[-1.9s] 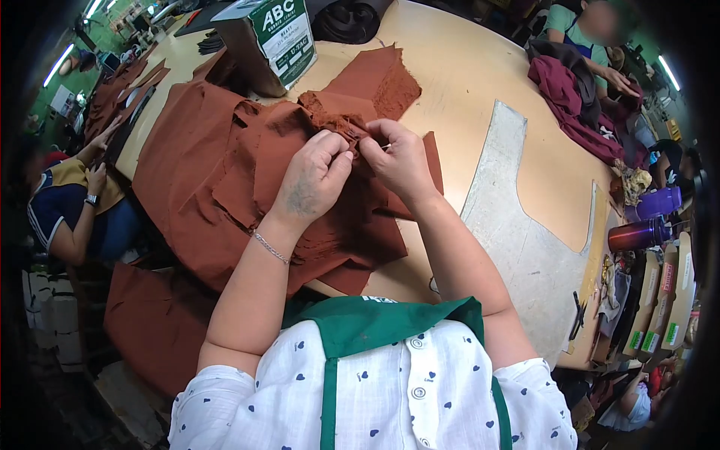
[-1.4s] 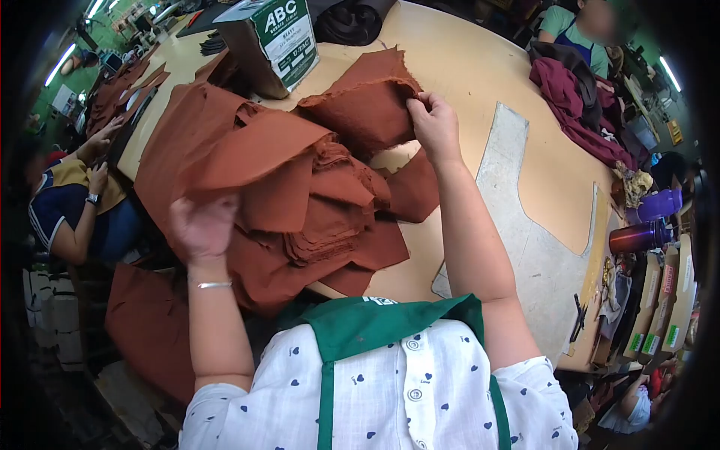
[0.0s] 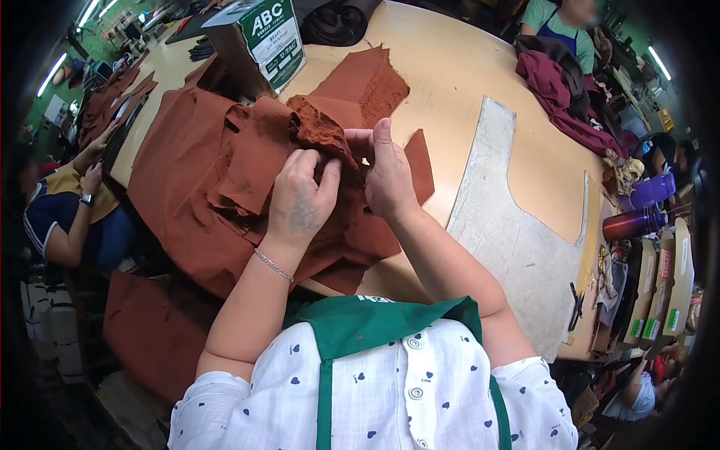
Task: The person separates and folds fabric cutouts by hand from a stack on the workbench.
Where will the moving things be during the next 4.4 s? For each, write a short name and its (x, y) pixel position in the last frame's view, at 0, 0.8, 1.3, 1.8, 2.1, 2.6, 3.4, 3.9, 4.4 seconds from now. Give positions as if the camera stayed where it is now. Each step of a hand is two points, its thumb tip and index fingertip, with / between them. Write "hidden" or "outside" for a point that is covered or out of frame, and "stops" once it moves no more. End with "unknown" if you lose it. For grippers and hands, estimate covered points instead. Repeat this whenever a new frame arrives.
stack of rust-brown fabric cutouts: (323, 129) (322, 128) (332, 127) (353, 120) (347, 130) (329, 119) (331, 124) (328, 122) (346, 128)
left hand: (349, 167)/(325, 159) (333, 158)/(344, 159) (340, 167)/(332, 185) (194, 223)/(190, 239) (243, 174)/(236, 172) (364, 142)/(348, 147) (351, 140)/(363, 146) (354, 145)/(357, 155) (352, 158)/(354, 168)
right hand: (390, 118)/(340, 137) (335, 170)/(336, 146) (362, 144)/(365, 132) (396, 104)/(398, 103) (379, 118)/(376, 112) (366, 137)/(357, 133) (355, 146)/(368, 127) (359, 143)/(360, 140) (386, 119)/(391, 116)

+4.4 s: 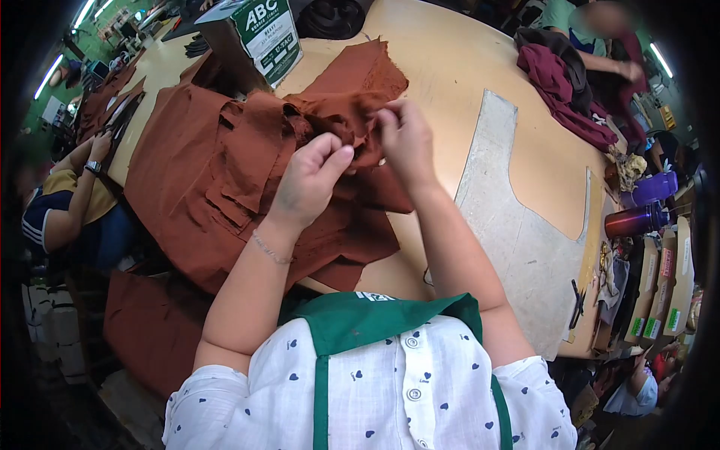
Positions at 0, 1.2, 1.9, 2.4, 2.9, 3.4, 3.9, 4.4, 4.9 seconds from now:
stack of rust-brown fabric cutouts: (342, 121) (351, 119) (332, 131) (330, 118) (332, 125) (345, 100) (316, 102) (309, 110) (315, 108)
left hand: (347, 152)/(350, 162) (258, 168)/(266, 166) (320, 170)/(314, 159) (376, 166)/(342, 161) (332, 151)/(333, 157) (215, 232)/(219, 233) (338, 121)/(326, 125) (319, 133)/(314, 145) (326, 143)/(325, 147)
right hand: (383, 112)/(389, 109) (384, 108)/(384, 113) (365, 170)/(358, 147) (388, 128)/(351, 111) (361, 145)/(357, 130) (384, 90)/(384, 94) (338, 125)/(342, 112) (317, 164)/(332, 120) (328, 132)/(331, 130)

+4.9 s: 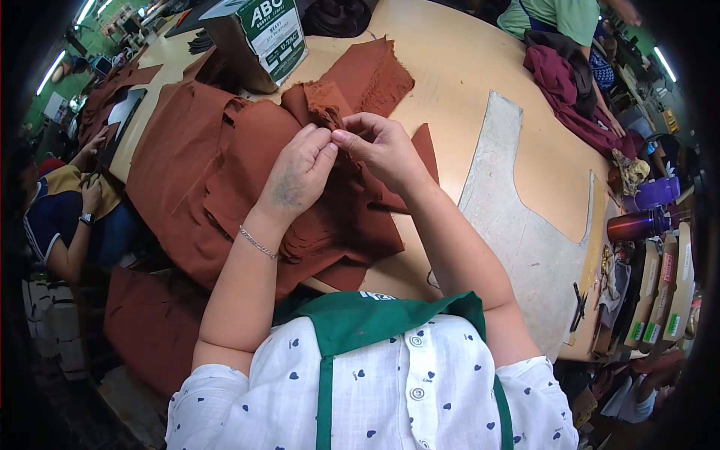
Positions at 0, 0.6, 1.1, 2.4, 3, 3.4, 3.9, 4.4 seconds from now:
stack of rust-brown fabric cutouts: (322, 108) (353, 106) (314, 106) (321, 107) (357, 106) (356, 104) (328, 104) (324, 107)
left hand: (333, 144)/(332, 147) (172, 191)/(187, 163) (343, 146)/(316, 151) (323, 129)/(329, 139) (278, 148)/(283, 142) (204, 213)/(197, 206) (345, 130)/(328, 126) (336, 131)/(328, 145)
right hand: (335, 132)/(337, 130) (405, 106)/(409, 108) (343, 120)/(346, 120) (332, 141)/(341, 123) (409, 105)/(413, 101) (396, 95)/(394, 97) (339, 142)/(354, 110) (342, 150)/(347, 118)

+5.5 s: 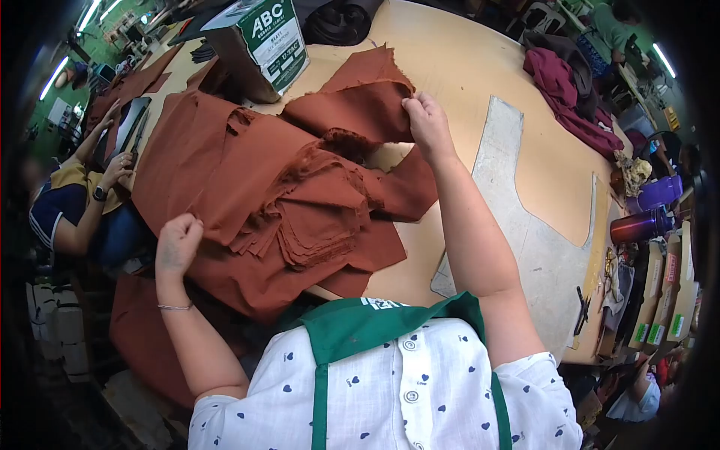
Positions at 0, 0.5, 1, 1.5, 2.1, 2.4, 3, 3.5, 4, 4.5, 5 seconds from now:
stack of rust-brown fabric cutouts: (356, 115) (340, 117) (332, 120) (329, 114) (359, 113) (356, 111) (327, 116) (325, 117) (333, 121) stops
left hand: (202, 219)/(195, 232) (363, 139)/(337, 139) (338, 144)/(327, 153) (328, 134)/(338, 139) (216, 149)/(224, 152) (206, 198)/(199, 197) (343, 146)/(319, 145) (326, 133)/(313, 155) (330, 159)/(326, 156) (326, 159)/(321, 164) (340, 140)/(338, 139)
right hand: (407, 101)/(405, 107) (366, 113)/(355, 126) (374, 114)/(352, 133) (337, 145)/(346, 133) (408, 113)/(413, 115) (397, 96)/(395, 101) (345, 148)/(348, 141) (338, 149)/(345, 134) (344, 149)/(346, 142) (337, 151)/(337, 142) (335, 149)/(337, 128)

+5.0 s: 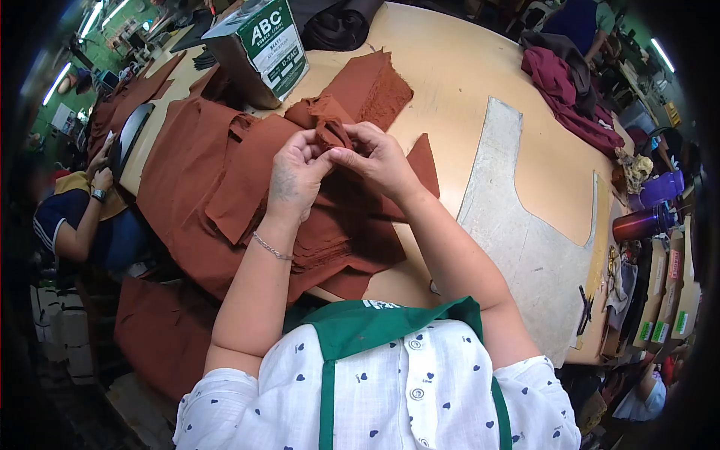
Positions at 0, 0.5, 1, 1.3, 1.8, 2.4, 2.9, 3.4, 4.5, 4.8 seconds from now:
stack of rust-brown fabric cutouts: (328, 121) (362, 118) (343, 122) (321, 116) (323, 126) (323, 125) (357, 117) (322, 120) (328, 125) (356, 117)
left hand: (337, 144)/(335, 143) (297, 159)/(294, 141) (263, 179)/(257, 168) (358, 145)/(328, 144) (327, 148)/(309, 162) (327, 147)/(325, 166) (204, 207)/(201, 217) (340, 154)/(323, 153) (327, 154)/(321, 167) (220, 195)/(216, 215)
right hand: (333, 153)/(334, 133) (408, 110)/(409, 105) (365, 106)/(353, 111) (373, 113)/(336, 135) (360, 121)/(334, 134) (332, 155)/(336, 146) (398, 109)/(397, 118) (341, 131)/(332, 146) (347, 138)/(353, 136) (403, 99)/(399, 110)

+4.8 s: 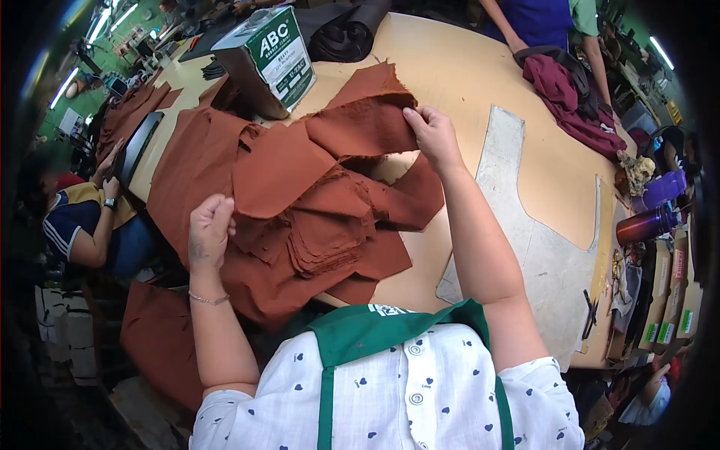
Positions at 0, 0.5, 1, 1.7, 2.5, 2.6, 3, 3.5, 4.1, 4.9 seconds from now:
stack of rust-brown fabric cutouts: (362, 128) (365, 125) (339, 130) (327, 131) (326, 131) (309, 148) (358, 126) (308, 144) (315, 145) (317, 138)
left hand: (232, 202)/(228, 222) (258, 191)/(259, 194) (284, 154)/(265, 142) (337, 155)/(332, 144) (219, 205)/(211, 198) (269, 186)/(256, 174) (304, 187)/(288, 158) (330, 166)/(306, 160) (297, 166)/(299, 177) (318, 164)/(318, 169)
right hand: (407, 110)/(403, 120) (394, 120)/(386, 131) (372, 129)/(364, 120) (345, 159)/(345, 154) (345, 142)/(346, 143) (325, 163)/(328, 160) (411, 99)/(369, 125) (337, 154)/(320, 143) (330, 168)/(331, 137) (319, 171)/(323, 158)

